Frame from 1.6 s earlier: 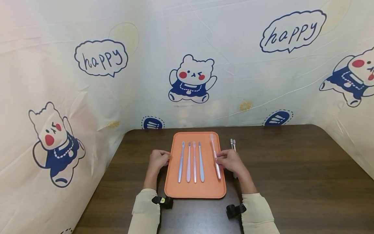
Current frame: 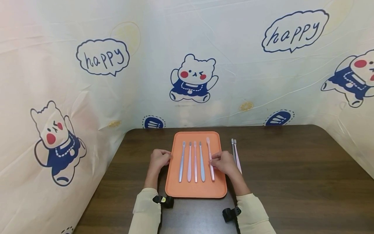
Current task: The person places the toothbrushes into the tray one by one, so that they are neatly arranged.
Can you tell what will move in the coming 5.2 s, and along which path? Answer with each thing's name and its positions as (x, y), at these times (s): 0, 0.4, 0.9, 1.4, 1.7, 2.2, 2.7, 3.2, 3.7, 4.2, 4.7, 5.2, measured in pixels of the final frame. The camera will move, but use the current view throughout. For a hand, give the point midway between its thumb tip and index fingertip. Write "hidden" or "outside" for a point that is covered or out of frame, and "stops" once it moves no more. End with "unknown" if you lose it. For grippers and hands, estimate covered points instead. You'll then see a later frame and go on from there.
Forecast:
right hand: (205, 161) (205, 161) (203, 162) (202, 163) (202, 163) (202, 163) (204, 161) (213, 156) (228, 155) (233, 159) stops

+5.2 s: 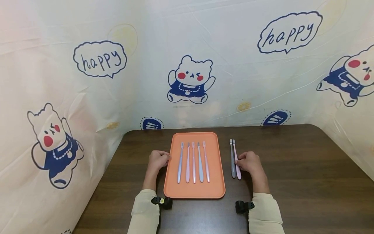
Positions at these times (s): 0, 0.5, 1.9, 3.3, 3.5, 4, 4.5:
lilac toothbrush with rounded handle: (236, 160) (237, 159) (238, 157) (232, 154) (230, 154) (224, 154) (223, 153)
right hand: (233, 162) (232, 163) (234, 161) (228, 157) (226, 157) (222, 156) (219, 156)

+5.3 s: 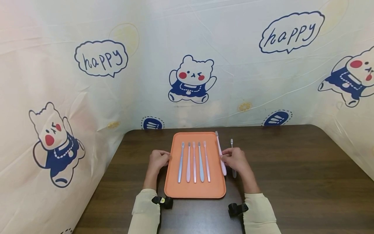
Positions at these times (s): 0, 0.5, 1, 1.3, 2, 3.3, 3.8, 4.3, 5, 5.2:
lilac toothbrush with rounded handle: (221, 154) (219, 156) (216, 160) (215, 160) stops
gray toothbrush: (232, 146) (232, 146) (232, 146) (232, 146) (232, 146) (232, 146) (232, 146) (232, 146) (232, 146) (232, 160)
right hand: (216, 157) (214, 158) (211, 160) (209, 162) (208, 163) (208, 165) (211, 158) (224, 155) (228, 161) (229, 162)

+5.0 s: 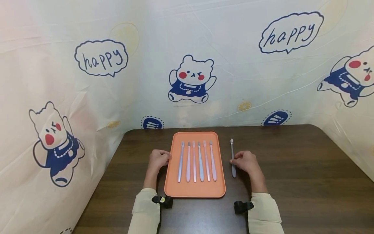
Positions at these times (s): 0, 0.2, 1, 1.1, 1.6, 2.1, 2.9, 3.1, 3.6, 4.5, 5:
gray toothbrush: (233, 159) (233, 159) (233, 158) (233, 158) (233, 157) (235, 158) (233, 156) (233, 156) (231, 154) (228, 154) (226, 154)

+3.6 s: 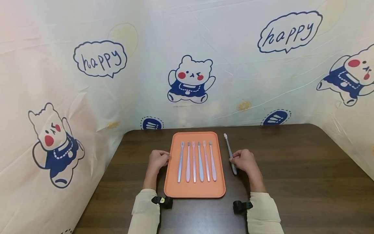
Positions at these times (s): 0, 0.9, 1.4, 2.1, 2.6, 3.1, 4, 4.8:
gray toothbrush: (230, 154) (228, 154) (225, 154) (223, 154) (222, 155) (221, 155) (220, 157) (219, 158)
right hand: (226, 160) (224, 159) (221, 159) (219, 159) (218, 160) (217, 160) (216, 161) (215, 163)

